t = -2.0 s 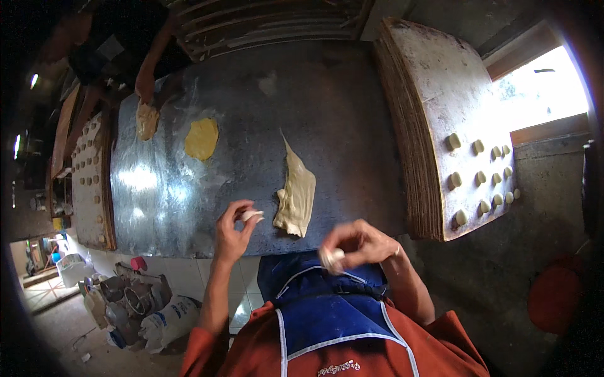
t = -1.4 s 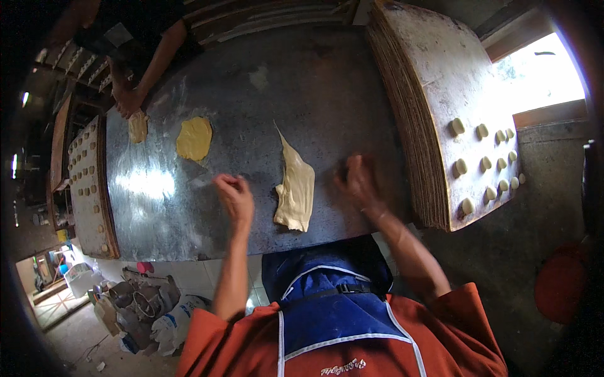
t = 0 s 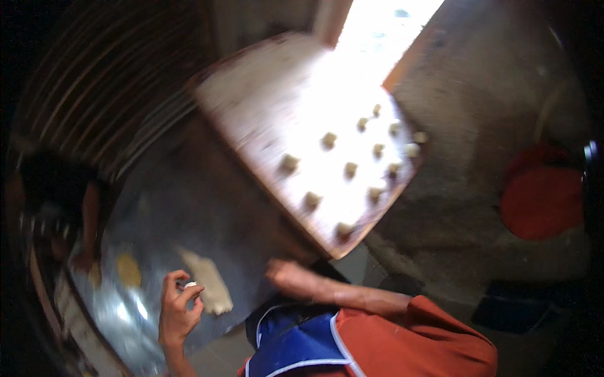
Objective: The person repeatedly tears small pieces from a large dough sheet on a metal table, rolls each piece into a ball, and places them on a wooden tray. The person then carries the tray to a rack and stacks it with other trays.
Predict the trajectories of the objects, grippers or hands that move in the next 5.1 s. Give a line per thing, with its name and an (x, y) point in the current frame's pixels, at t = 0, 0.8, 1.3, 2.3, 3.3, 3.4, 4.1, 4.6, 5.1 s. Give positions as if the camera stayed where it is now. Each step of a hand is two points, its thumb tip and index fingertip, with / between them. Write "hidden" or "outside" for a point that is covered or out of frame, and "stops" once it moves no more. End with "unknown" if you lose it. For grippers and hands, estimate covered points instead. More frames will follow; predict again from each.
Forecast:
large pale dough sheet: (210, 281) (210, 279) (211, 278) (194, 213) (198, 230) stops
small dough ball: (191, 287) (387, 103) stops
small dough ball: hidden hidden hidden hidden hidden (240, 288) (223, 307) (218, 307) (214, 306)
small dough ball: hidden hidden hidden hidden (191, 267) (187, 274) (207, 264) (248, 263) (284, 261)
left hand: (197, 298)/(201, 288) (325, 115)/(325, 67) (228, 309)/(211, 295) (188, 203)/(196, 226) (232, 274)/(232, 280) (235, 287)/(235, 292) (223, 300)/(225, 302) (207, 286)/(197, 287) (217, 300)/(206, 302)
right hand: (279, 277)/(274, 272) (401, 152)/(433, 125) (254, 303)/(254, 299) (207, 232)/(220, 240) (183, 272)/(181, 267) (180, 276)/(178, 271) (198, 261)/(198, 263) (239, 265)/(245, 255) (267, 266)/(266, 255)

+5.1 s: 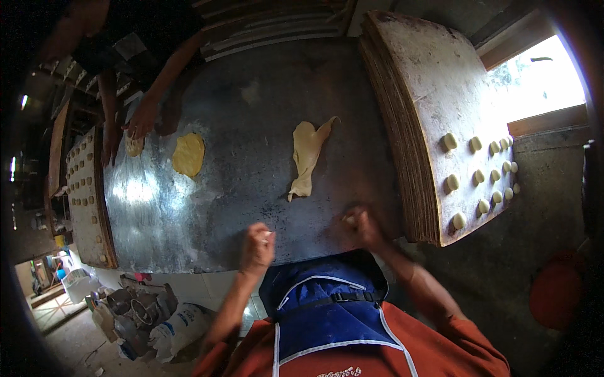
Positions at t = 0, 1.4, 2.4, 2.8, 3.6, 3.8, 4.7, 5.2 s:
large pale dough sheet: (307, 151) (307, 151) (307, 151) (309, 151) (311, 167) stops
small dough ball: (267, 235) (244, 234) (425, 79) stops
small dough ball: (350, 220) hidden (438, 107) stops
left hand: (273, 230)/(262, 227) (246, 241)/(247, 234) (287, 188)/(283, 169) (310, 209)/(305, 204) (310, 194)/(309, 199) (334, 233)/(327, 234) (277, 223)/(268, 222) (250, 207)/(238, 206)
right hand: (338, 217)/(342, 206) (358, 208)/(358, 203) (365, 215)/(371, 194) (305, 181)/(300, 194) (265, 186)/(258, 170) (268, 204)/(264, 190) (330, 213)/(336, 203) (343, 195)/(349, 192)

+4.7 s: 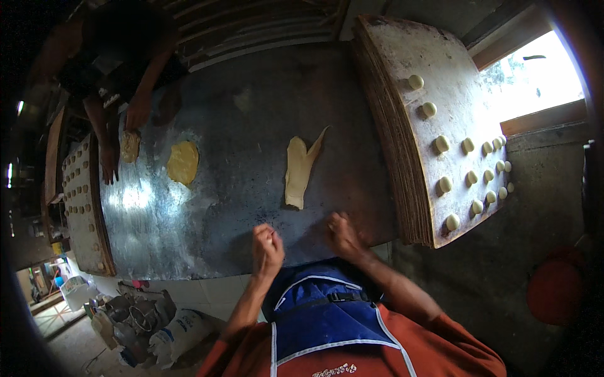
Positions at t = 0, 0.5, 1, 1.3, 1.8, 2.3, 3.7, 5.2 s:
small dough ball: hidden hidden (241, 237) (272, 246) (257, 237) hidden (447, 76) (448, 88)
small dough ball: hidden hidden hidden (290, 242) (337, 231) hidden (492, 114) (459, 117)
left hand: (273, 228)/(264, 228) (246, 213)/(234, 212) (248, 235)/(241, 227) (275, 245)/(265, 228) (264, 240)/(258, 233) (263, 218)/(254, 217) (442, 88)/(464, 64) (307, 167)/(311, 178)
right hand: (325, 217)/(331, 207) (338, 199)/(343, 196) (339, 217)/(340, 209) (289, 251)/(285, 238) (335, 240)/(334, 231) (340, 208)/(341, 202) (481, 122)/(526, 117) (319, 212)/(327, 214)

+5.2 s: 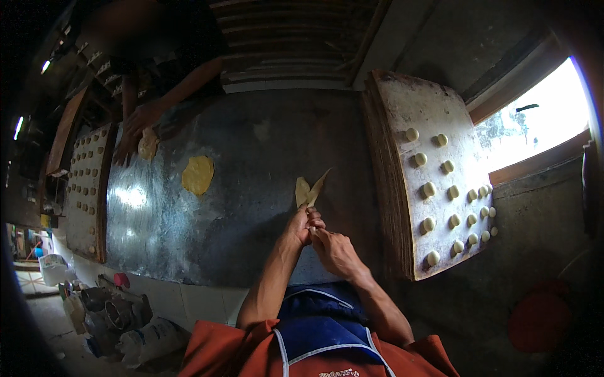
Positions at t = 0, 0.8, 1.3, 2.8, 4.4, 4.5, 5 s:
large pale dough sheet: (307, 195) (299, 205) (300, 205) (300, 205) (300, 205) (300, 205) (291, 217)
small dough ball: hidden hidden (255, 248) hidden (463, 148) stops
small dough ball: (312, 230) hidden hidden hidden (469, 173) stops
left hand: (307, 201)/(309, 211) (285, 254)/(284, 251) (260, 241)/(249, 239) (235, 241)/(228, 238) (351, 144)/(344, 119) (287, 196)/(274, 180) (275, 227)/(282, 220)
right hand: (313, 240)/(320, 243) (293, 239)/(292, 230) (312, 249)/(320, 240) (336, 234)/(347, 218) (462, 217)/(482, 202) (407, 255)/(417, 228) (300, 218)/(291, 210)

